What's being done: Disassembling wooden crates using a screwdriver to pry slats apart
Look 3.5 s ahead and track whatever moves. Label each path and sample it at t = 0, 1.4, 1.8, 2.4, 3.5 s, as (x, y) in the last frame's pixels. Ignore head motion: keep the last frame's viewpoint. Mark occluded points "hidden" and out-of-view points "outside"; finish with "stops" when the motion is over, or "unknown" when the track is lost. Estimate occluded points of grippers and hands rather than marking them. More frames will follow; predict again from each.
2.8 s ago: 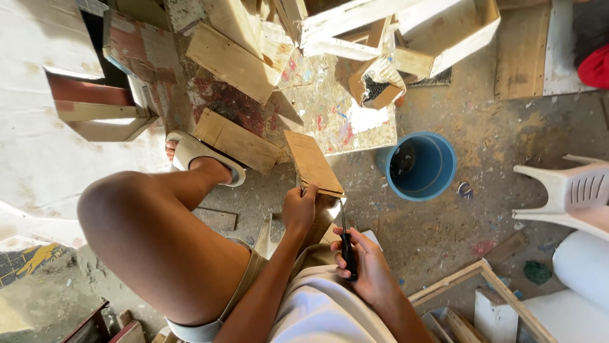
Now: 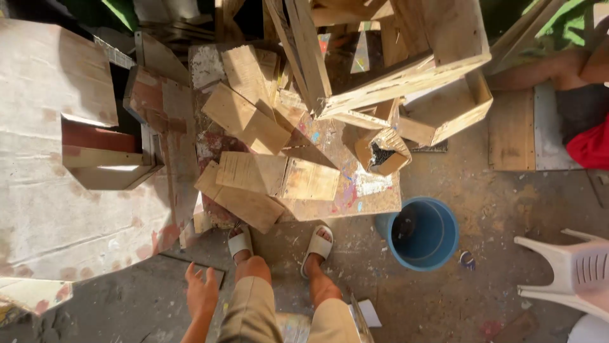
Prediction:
black-handled screwdriver: hidden hidden hidden (442, 286) (396, 324)
white plastic stool: (293, 329) (293, 329) (278, 264) (278, 268) (299, 278)

